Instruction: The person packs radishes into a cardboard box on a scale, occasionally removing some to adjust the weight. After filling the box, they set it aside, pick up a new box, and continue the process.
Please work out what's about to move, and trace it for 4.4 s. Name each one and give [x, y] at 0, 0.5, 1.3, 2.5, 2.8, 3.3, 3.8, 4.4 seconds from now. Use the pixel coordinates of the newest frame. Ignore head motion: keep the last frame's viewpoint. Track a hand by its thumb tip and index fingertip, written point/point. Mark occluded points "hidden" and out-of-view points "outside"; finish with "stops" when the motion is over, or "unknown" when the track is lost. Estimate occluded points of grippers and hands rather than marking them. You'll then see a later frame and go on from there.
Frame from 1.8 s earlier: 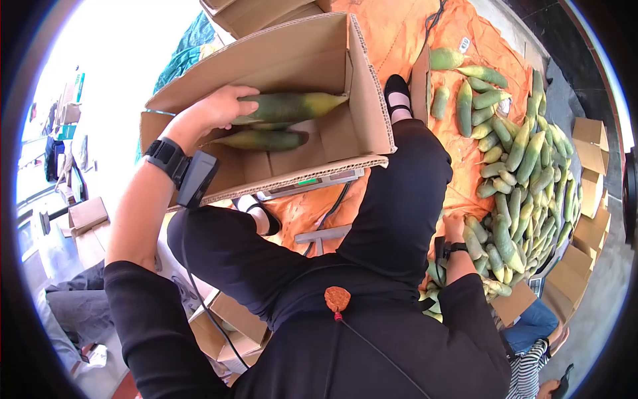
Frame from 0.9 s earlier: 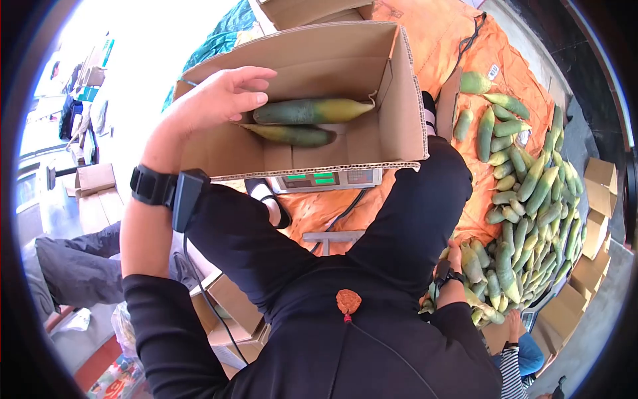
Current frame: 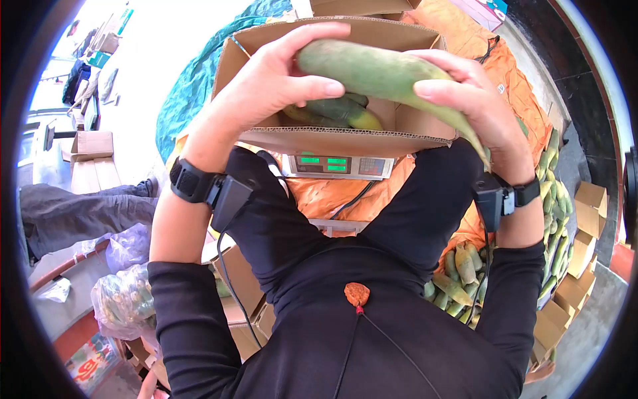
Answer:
long pale green radish: [384, 75] [306, 101] [303, 124] stops
short plump pale radish: hidden hidden [463, 264] [505, 141] [431, 79] [348, 87] [394, 116] [394, 116]
left hand: [335, 88]/[345, 35] [294, 90]/[282, 87] [279, 97]/[277, 84] [358, 82]/[377, 58] [350, 43]/[370, 28] [357, 65]/[339, 80] [372, 83]/[370, 83] [309, 112]/[313, 105]
right hand: [419, 86]/[400, 63] [508, 144]/[503, 135] [469, 279]/[477, 274] [523, 174]/[520, 151] [479, 124]/[459, 76] [490, 112]/[487, 96] [452, 250]/[455, 247] [453, 298]/[459, 291]

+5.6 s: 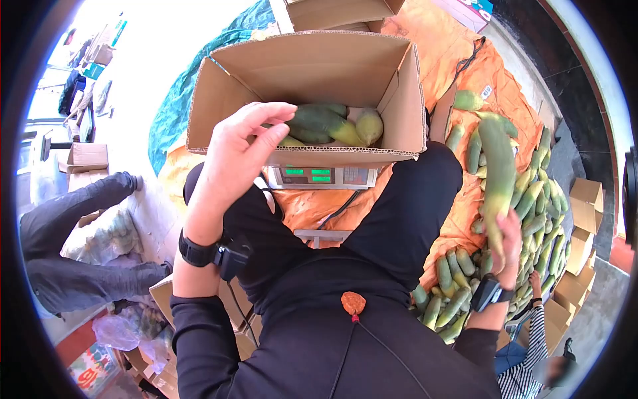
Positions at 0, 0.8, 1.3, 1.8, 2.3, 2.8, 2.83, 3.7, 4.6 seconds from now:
long green and yellow radish: [497, 175] [347, 100] [329, 103] [300, 147] stops
green radish with yellow end: hidden hidden hidden hidden hidden hidden hidden [522, 141] [299, 131]
left hand: [279, 128]/[289, 112] [336, 79]/[342, 69] [289, 63]/[289, 69] [263, 128]/[259, 119] [227, 129]/[231, 116] [237, 130]/[239, 118] [238, 130]/[240, 118] [267, 110]/[274, 80] [275, 138]/[275, 118]
right hand: [501, 210]/[492, 200] [362, 109]/[332, 118] [487, 166]/[480, 155] [441, 237]/[438, 236] [404, 300]/[410, 295] [416, 308]/[422, 305] [414, 309]/[420, 305] [558, 175]/[553, 161] [482, 155]/[478, 152]

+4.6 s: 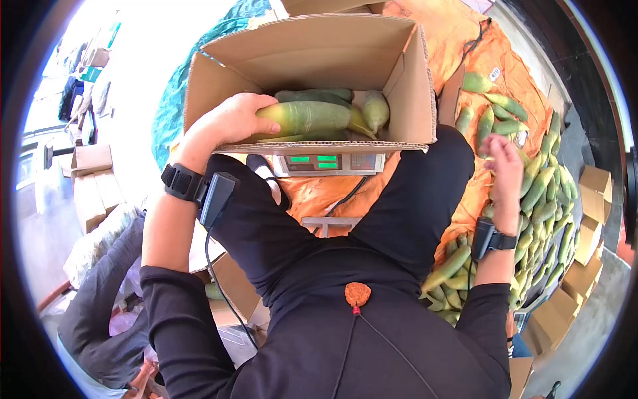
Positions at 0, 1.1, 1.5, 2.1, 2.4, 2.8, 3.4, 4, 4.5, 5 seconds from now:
green radish with yellow end: [301, 118] [333, 128] stops
long light green radish: hidden [438, 224] [461, 215] [455, 68] [313, 66] [298, 87] [327, 83] stops
thick green radish: hidden hidden hidden hidden hidden hidden hidden [465, 268] [468, 259] [532, 186]
left hand: [275, 128]/[273, 106] [260, 119]/[266, 100] [259, 112]/[264, 93] [290, 101]/[274, 14] [247, 120]/[244, 73] [262, 101]/[263, 77] [231, 107]/[239, 86] [249, 115]/[257, 96] [253, 115]/[260, 97] [244, 111]/[248, 87]
right hand: [495, 141]/[490, 137] [422, 229]/[438, 227] [451, 219]/[463, 214] [481, 80]/[482, 43] [339, 100]/[324, 75] [503, 152]/[500, 140] [451, 241]/[450, 238] [465, 262]/[467, 271] [473, 251]/[472, 256] [526, 185]/[547, 179]

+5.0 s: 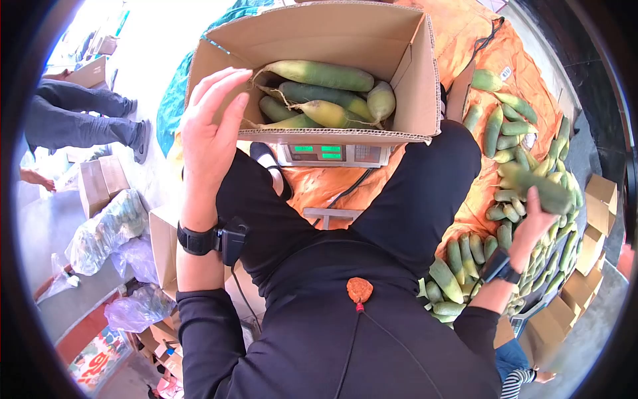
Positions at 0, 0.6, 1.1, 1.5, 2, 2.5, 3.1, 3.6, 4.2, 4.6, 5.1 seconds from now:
thick green radish: [538, 190] [374, 42] [316, 71] [328, 87] [322, 87] stops
short yellow-green radish: hidden hidden hidden hidden hidden hidden [462, 227] [492, 193] [329, 82] [306, 115] [300, 125]
left hand: [241, 96]/[246, 72] [291, 92]/[281, 11] [272, 89]/[284, 50] [289, 95]/[307, 66] [250, 100]/[256, 70] [230, 121]/[231, 95] [249, 107]/[254, 81] [253, 95]/[257, 65] [298, 114]/[317, 43] [276, 132]/[292, 93] [270, 133]/[291, 104]
right hand: [533, 187]/[554, 184] [393, 39]/outside [528, 128]/[524, 114] [480, 204]/[480, 201] [432, 253]/[439, 246] [431, 248]/[436, 236] [448, 240]/[468, 239] [486, 207]/[490, 204] [340, 101]/[334, 53] [502, 115]/[498, 109] unknown

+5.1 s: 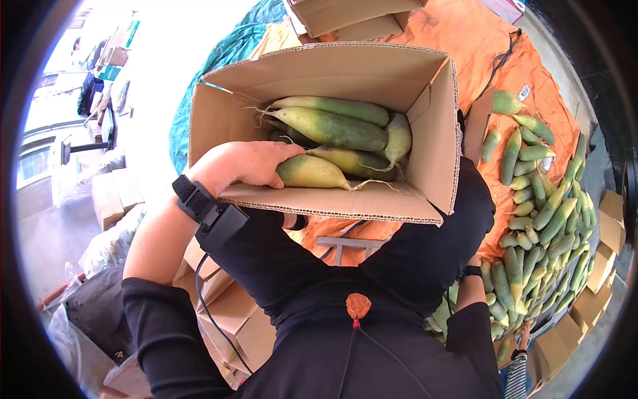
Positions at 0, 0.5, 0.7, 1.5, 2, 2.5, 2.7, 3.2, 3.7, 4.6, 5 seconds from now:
thick green radish: [334, 129] [334, 129] [334, 129] [341, 117] [338, 122] [318, 115] stops
short yellow-green radish: [311, 173] [310, 168] [303, 162] stops
stout green radish with pale tip: hidden hidden hidden hidden hidden [524, 207] [595, 181] [312, 129] [323, 146] [315, 164] [315, 164]
left hand: [279, 188]/[300, 152] [287, 166]/[304, 146] [276, 153]/[292, 133] [303, 150]/[300, 150] [297, 140]/[294, 142] [299, 127]/[306, 113] [295, 152]/[312, 94] [274, 193]/[263, 109] [286, 168]/[303, 129] [158, 216]/[138, 192] [166, 297]/[154, 291]

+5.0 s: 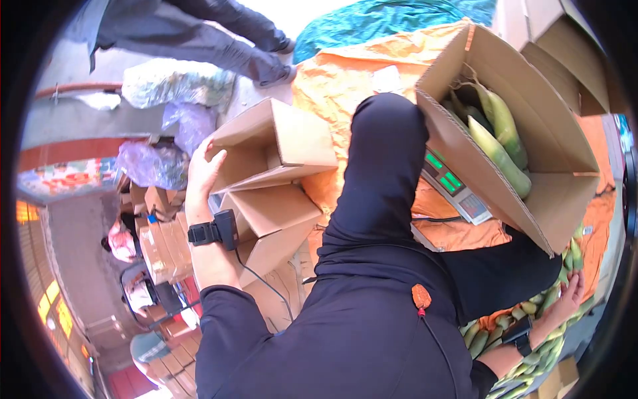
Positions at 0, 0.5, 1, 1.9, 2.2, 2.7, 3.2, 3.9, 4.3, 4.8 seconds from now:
open cardboard box with radishes: [503, 140] [503, 140] [503, 140] [503, 140] [503, 140] [503, 140] [503, 140] [507, 135] [509, 129] [388, 85]
empty cardboard box: [271, 146] [271, 146] [271, 146] [267, 129] [252, 98] outside outside outside outside hidden
empty cardboard box: [269, 224] [269, 224] [244, 209] [284, 185] [283, 147] outside [483, 4] outside outside hidden
left hand: [223, 152]/[210, 137] [231, 211]/[223, 215] [282, 200]/[277, 193] [234, 173]/[235, 168] [237, 142]/[234, 135] outside outside [475, 63]/[456, 43] [435, 42]/[426, 43] [277, 97]/[275, 92]
right hand: [577, 278]/[580, 271] [592, 240]/[593, 230] [586, 223]/[586, 213] [582, 226]/[591, 217] [579, 221]/[588, 212] [575, 220]/[588, 209] [573, 219]/[587, 209] [577, 205]/[583, 197] [586, 189]/[582, 179] [489, 38]/[491, 32]

